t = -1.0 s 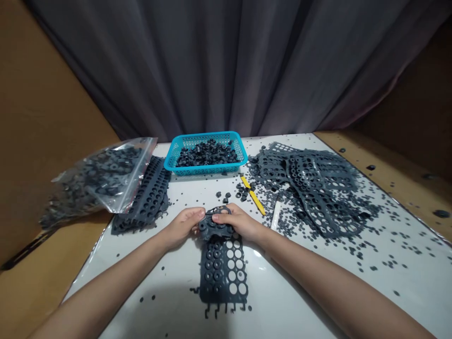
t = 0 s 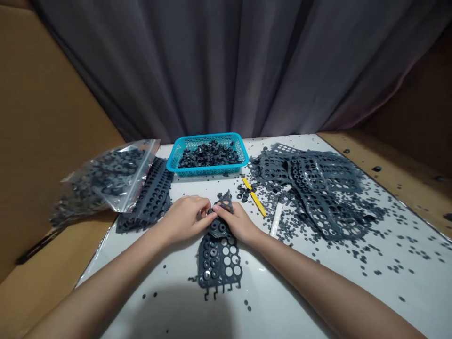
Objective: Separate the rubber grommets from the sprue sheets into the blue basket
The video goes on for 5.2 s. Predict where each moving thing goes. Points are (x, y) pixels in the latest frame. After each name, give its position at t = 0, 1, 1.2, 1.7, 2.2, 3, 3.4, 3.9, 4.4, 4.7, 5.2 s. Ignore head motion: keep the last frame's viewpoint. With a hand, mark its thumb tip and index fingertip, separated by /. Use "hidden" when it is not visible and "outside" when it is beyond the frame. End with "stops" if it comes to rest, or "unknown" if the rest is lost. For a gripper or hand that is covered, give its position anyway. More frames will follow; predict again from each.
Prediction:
left hand: (215, 214)/(205, 218) (209, 196)/(205, 209) (201, 192)/(203, 209) (201, 202)/(206, 201) (212, 218)/(204, 219) (214, 217)/(207, 227) (207, 198)/(200, 211) (197, 189)/(202, 194) (212, 221)/(207, 220) (211, 220)/(202, 228) (211, 218)/(205, 220)
right hand: (213, 206)/(210, 216) (224, 193)/(224, 202) (225, 193)/(222, 205) (213, 213)/(215, 214) (212, 214)/(211, 217) (214, 211)/(219, 220) (224, 200)/(222, 211) (221, 216)/(218, 211) (213, 215)/(211, 215) (213, 217)/(212, 218) (209, 222)/(206, 222)

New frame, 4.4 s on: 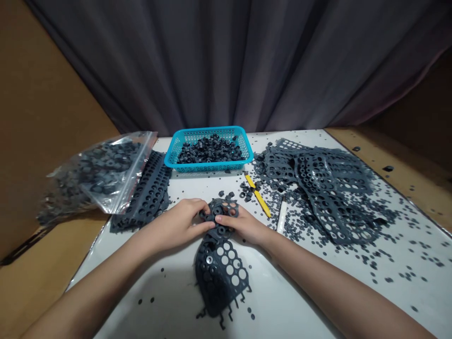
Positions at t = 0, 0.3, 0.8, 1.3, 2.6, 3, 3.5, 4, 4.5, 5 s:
left hand: (214, 224)/(209, 222) (214, 223)/(204, 231) (212, 219)/(207, 221) (212, 221)/(204, 228) (215, 217)/(208, 227) (213, 205)/(209, 215) (201, 198)/(201, 211) (197, 192)/(199, 203) (199, 207)/(207, 213) (208, 219)/(209, 217)
right hand: (215, 218)/(213, 217) (216, 220)/(214, 220) (211, 225)/(208, 225) (213, 223)/(212, 225) (214, 219)/(223, 224) (220, 212)/(224, 218) (220, 215)/(219, 220) (218, 211)/(220, 218) (220, 215)/(214, 217) (212, 219)/(206, 218)

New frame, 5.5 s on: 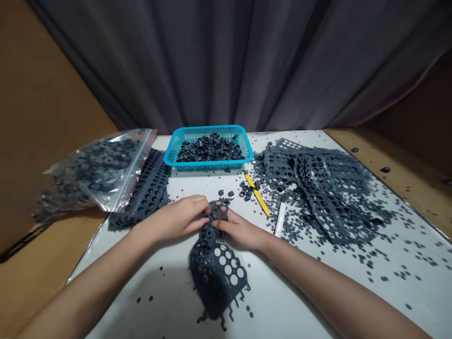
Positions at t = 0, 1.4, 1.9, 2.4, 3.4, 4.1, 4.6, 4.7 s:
black rubber sprue sheet: (218, 260) (225, 256) (230, 254) (230, 254) (225, 254) stops
left hand: (206, 219)/(206, 219) (211, 202)/(211, 212) (195, 189)/(192, 203) (190, 184)/(196, 194) (208, 216)/(208, 215) (209, 213)/(206, 215) (210, 216)/(205, 220) (211, 216)/(205, 220)
right hand: (212, 223)/(208, 217) (219, 208)/(217, 216) (225, 202)/(219, 208) (219, 212)/(214, 210) (211, 218)/(203, 216) (213, 212)/(211, 216) (214, 215)/(212, 222) (214, 215)/(212, 223)

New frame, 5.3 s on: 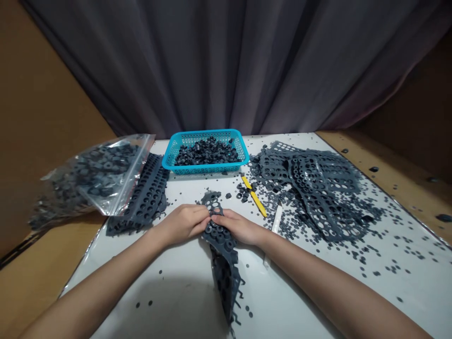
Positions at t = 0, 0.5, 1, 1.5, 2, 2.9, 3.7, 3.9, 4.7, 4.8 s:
black rubber sprue sheet: (224, 256) (225, 255) (223, 258) (226, 256) (229, 256) (226, 256) (225, 229) (231, 226) (250, 232) (258, 241)
handful of black rubber grommets: hidden hidden hidden hidden (194, 211) (193, 191) (197, 152) hidden hidden hidden
left hand: (209, 218)/(202, 227) (209, 206)/(203, 220) (207, 226)/(201, 231) (210, 208)/(202, 222) (203, 197)/(197, 212) (196, 179)/(202, 187) (204, 154)/(205, 152) (223, 179)/(215, 185) (231, 208)/(221, 221) (235, 210)/(223, 226)
right hand: (212, 218)/(212, 225) (213, 213)/(211, 219) (206, 220)/(208, 232) (214, 214)/(213, 221) (214, 212)/(209, 218) (214, 218)/(213, 220) (227, 195)/(223, 196) (233, 189)/(227, 188) (234, 217)/(235, 219) (239, 219)/(237, 223)

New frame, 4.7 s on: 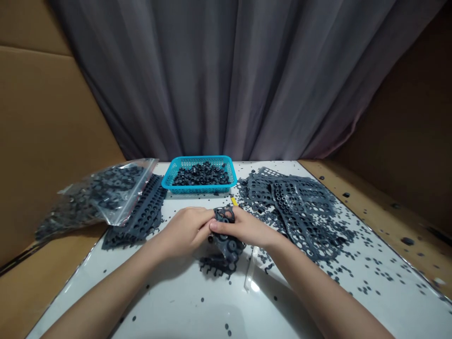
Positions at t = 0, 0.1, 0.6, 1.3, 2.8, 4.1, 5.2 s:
black rubber sprue sheet: (226, 241) (231, 247) (237, 257) (229, 248) (223, 247) (227, 233) (230, 240)
left hand: (214, 221)/(205, 232) (215, 222)/(205, 236) (203, 197)/(199, 214) (199, 210)/(200, 209) (212, 213)/(212, 220) (200, 201)/(204, 206) (214, 229)/(214, 237)
right hand: (213, 226)/(216, 230) (215, 227)/(216, 233) (224, 205)/(221, 217) (215, 215)/(219, 216) unknown

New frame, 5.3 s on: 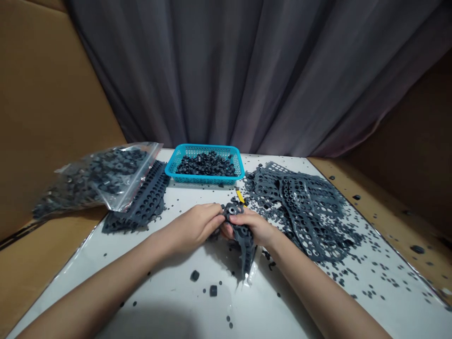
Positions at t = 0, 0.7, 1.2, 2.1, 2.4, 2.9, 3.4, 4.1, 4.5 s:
black rubber sprue sheet: (240, 237) (232, 253) (236, 256) (246, 236) (243, 237) (242, 236) (246, 232) (254, 233) (258, 226)
few black rubber grommets: hidden hidden hidden (191, 208) (191, 213) hidden hidden (204, 158) hidden
left hand: (223, 217)/(219, 229) (221, 206)/(219, 212) (219, 199)/(213, 214) (189, 198)/(195, 220) (191, 203)/(194, 228) (183, 272)/(189, 282) (181, 297)/(185, 303) (211, 161)/(212, 158) (245, 211)/(234, 213)
right hand: (228, 217)/(229, 231) (238, 209)/(249, 222) (245, 208)/(255, 224) (246, 219)/(252, 233) (242, 218)/(248, 234) (242, 218)/(249, 232) (243, 216)/(249, 230) (249, 201)/(249, 207) (246, 210)/(256, 216)

